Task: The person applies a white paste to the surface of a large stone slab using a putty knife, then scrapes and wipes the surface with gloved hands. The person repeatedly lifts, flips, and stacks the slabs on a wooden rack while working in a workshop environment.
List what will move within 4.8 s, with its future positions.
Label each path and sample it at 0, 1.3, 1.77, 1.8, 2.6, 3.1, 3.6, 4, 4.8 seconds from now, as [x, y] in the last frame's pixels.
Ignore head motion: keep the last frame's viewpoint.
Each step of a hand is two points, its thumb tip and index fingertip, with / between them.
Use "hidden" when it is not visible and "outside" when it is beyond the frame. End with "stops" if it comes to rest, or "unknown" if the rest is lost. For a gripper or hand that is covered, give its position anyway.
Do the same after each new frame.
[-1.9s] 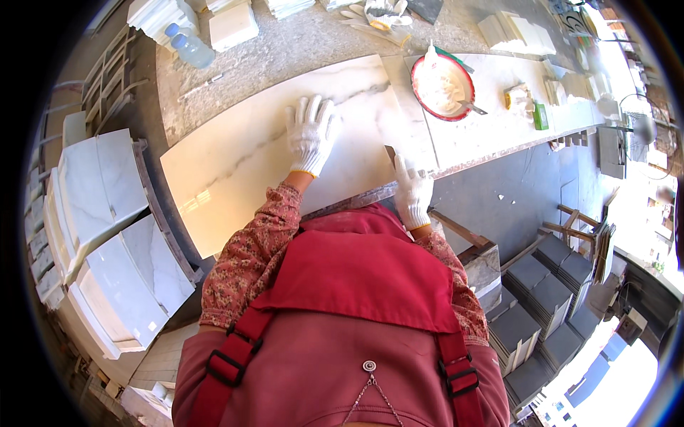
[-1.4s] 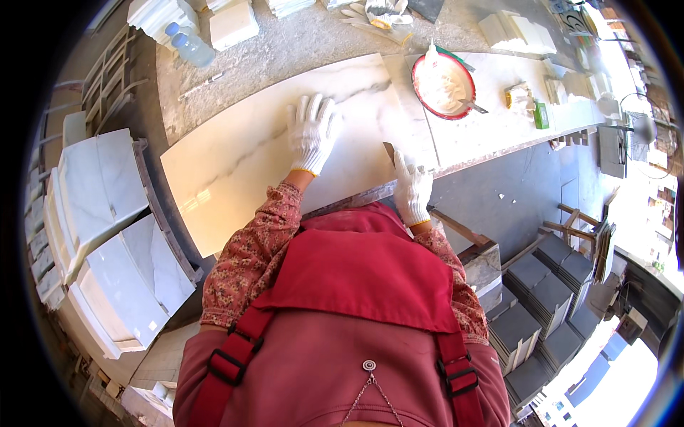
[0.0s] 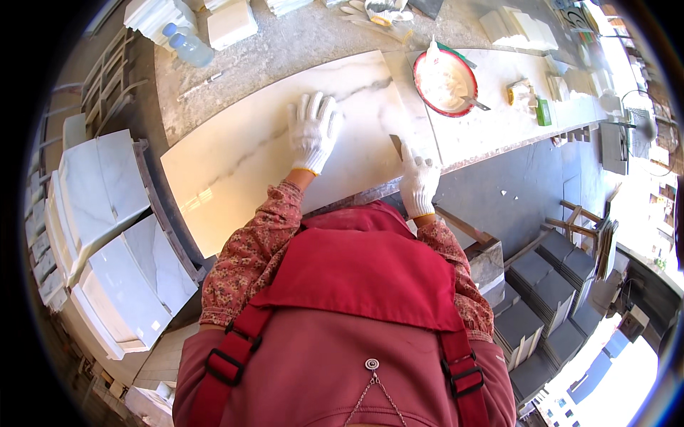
metal putty knife: [399, 148] [440, 123] [451, 109] stops
loose white glove with dark stained palm: [387, 10] [387, 10] [387, 10] [387, 10] [392, 15] [425, 88] [399, 159] [415, 138] [379, 91]
left hand: [337, 115]/[331, 101] [342, 118]/[335, 102] [341, 118]/[334, 103] [343, 118]/[335, 104] [351, 111]/[345, 98] [367, 132]/[355, 108] [330, 138]/[326, 118] [310, 143]/[305, 123] [308, 142]/[304, 124]
right hand: [410, 168]/[407, 143] [451, 137]/[446, 138] [416, 81]/[421, 68] [406, 76]/[411, 65] outside [447, 92]/[439, 65] [396, 162]/[397, 136] [419, 160]/[411, 147] [392, 87]/[383, 86]

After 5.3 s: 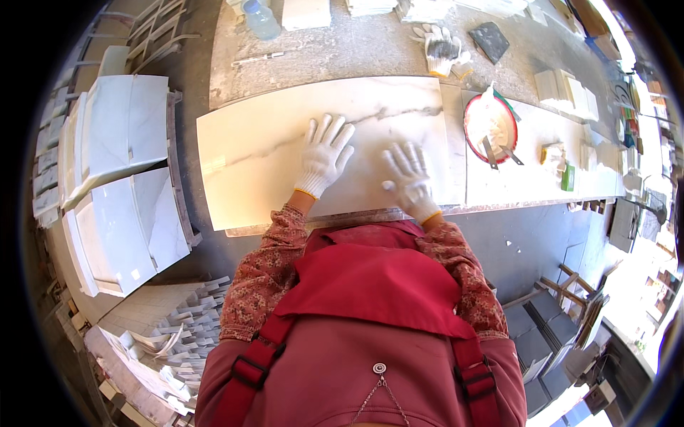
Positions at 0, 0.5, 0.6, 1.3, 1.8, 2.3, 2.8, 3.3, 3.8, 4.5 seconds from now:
marble slab with a long grey vein: [324, 149] [324, 149] [324, 149] [316, 141] [324, 146] [318, 146] [314, 134] [236, 139] [118, 148] [89, 109]
left hand: [350, 149]/[349, 127] [398, 174]/[392, 147] [340, 168]/[322, 146] [218, 155]/[201, 164] [234, 109]/[217, 104] [236, 102]/[217, 93] [241, 95]/[236, 100] [155, 123]/[166, 129] [60, 169]/[66, 176] [50, 138]/[54, 131]
right hand: [383, 181]/[386, 152] [424, 164]/[431, 139] [425, 164]/[432, 139] [431, 159]/[451, 145] [370, 145]/[386, 141] [326, 116]/[332, 123] [305, 101]/[302, 119] [263, 98]/[258, 121] [209, 150]/[199, 169] [153, 17]/[147, 24]

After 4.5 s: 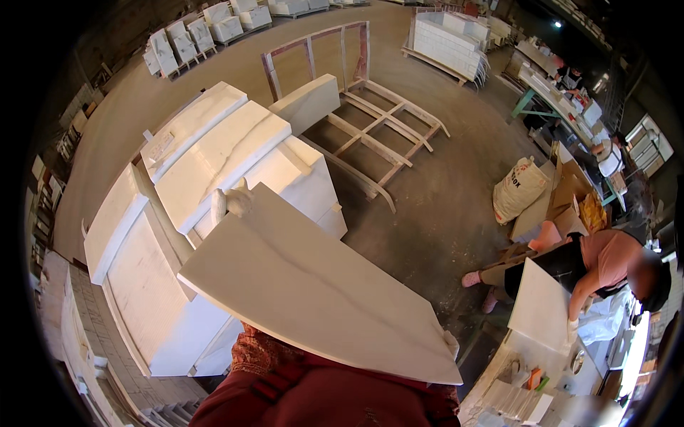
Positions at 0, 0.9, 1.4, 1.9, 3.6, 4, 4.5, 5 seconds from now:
marble slab with a long grey vein: [315, 294] [391, 141] [379, 116] [342, 120] [320, 122] [307, 116] stops
left hand: [217, 218]/[237, 228] [337, 113]/[342, 115] [317, 114]/[327, 115] [292, 135]/[300, 135] [279, 141]/[288, 142] [265, 147]/[264, 149] [274, 147]/[272, 152] [338, 124]/[340, 133]
right hand: [471, 330]/[462, 327] [494, 145]/[488, 145] [442, 105]/[437, 108] [389, 98]/[391, 104] [345, 93]/[350, 99] [346, 119]/[348, 120] [339, 132]/[341, 135] [361, 125]/[362, 130]

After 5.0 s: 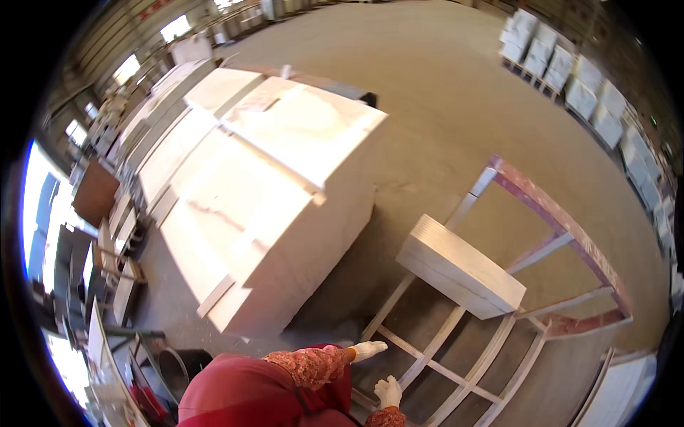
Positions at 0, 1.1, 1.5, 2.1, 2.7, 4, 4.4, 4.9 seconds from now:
left hand: [387, 345]/[385, 345] [180, 348]/[187, 352] [88, 272]/[86, 258] [46, 226]/[43, 216] [74, 173]/[74, 168] [146, 141]/[152, 143] [138, 158]/[142, 160] [153, 145]/[158, 146]
right hand: [393, 378]/[388, 378] [261, 343]/[265, 346] [198, 305]/[205, 305] [149, 241]/[155, 240] [147, 206]/[153, 207] [254, 116]/[255, 121] [261, 119]/[268, 126] [254, 117]/[258, 122]

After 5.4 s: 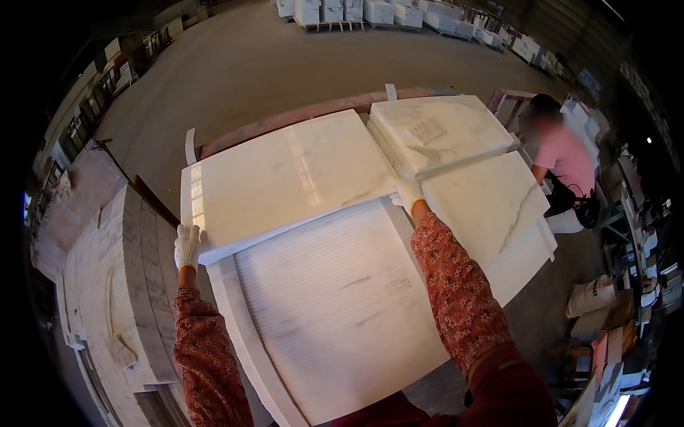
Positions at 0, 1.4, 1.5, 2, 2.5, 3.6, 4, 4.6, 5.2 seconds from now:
white marble slab with faint spots: [294, 179] [265, 229] [270, 246] [350, 377] outside outside outside outside outside
left hand: [197, 227]/[187, 225] [160, 227]/[161, 231] [157, 247]/[159, 252] [220, 368]/[226, 380] [293, 386]/[294, 372] outside outside outside outside
right hand: [390, 178]/[389, 182] [366, 232]/[356, 238] [376, 247]/[363, 252] [461, 384]/[461, 374] outside outside outside outside unknown

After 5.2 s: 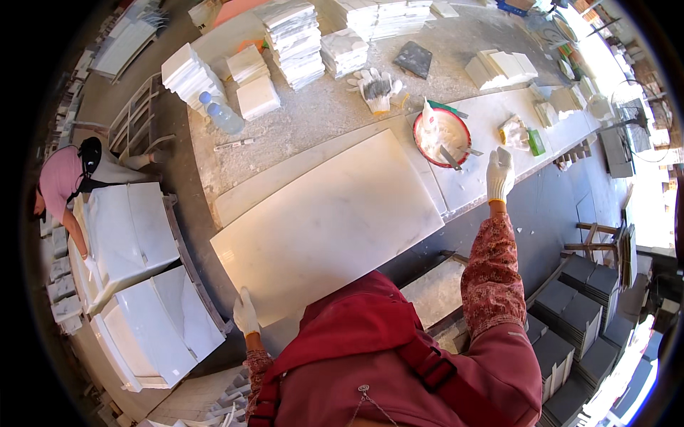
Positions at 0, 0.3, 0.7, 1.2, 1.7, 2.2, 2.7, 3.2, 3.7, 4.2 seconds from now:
loose white glove with dark stained palm: [376, 91] [376, 91] [376, 91] [373, 95] [348, 50] [349, 51] [349, 51] [349, 51] hidden hidden
loose greyish white work glove: [406, 100] [406, 100] [406, 100] [406, 100] [406, 100] [362, 90] [370, 149] [351, 177] [208, 311] [390, 207]
white marble slab with faint spots: [326, 224] [330, 221] [319, 233] [321, 237] [325, 235] [327, 235] [325, 235] [316, 237] stops
left hand: [244, 289]/[247, 298] [237, 275]/[231, 279] [238, 267]/[229, 273] [237, 268]/[230, 274] [237, 268]/[231, 275] [236, 266]/[229, 273] [237, 263]/[229, 270] [242, 306]/[246, 303] [236, 321]/[245, 316] [241, 338]/[248, 335]
right hand: [494, 152]/[499, 149] [403, 120]/[405, 108] [384, 90]/[388, 84] [370, 86]/[380, 84] [374, 54]/[381, 54] [386, 89]/[394, 91] [402, 149]/[409, 147] [367, 158]/[385, 137] [216, 310]/[210, 302] [396, 191]/[411, 185]

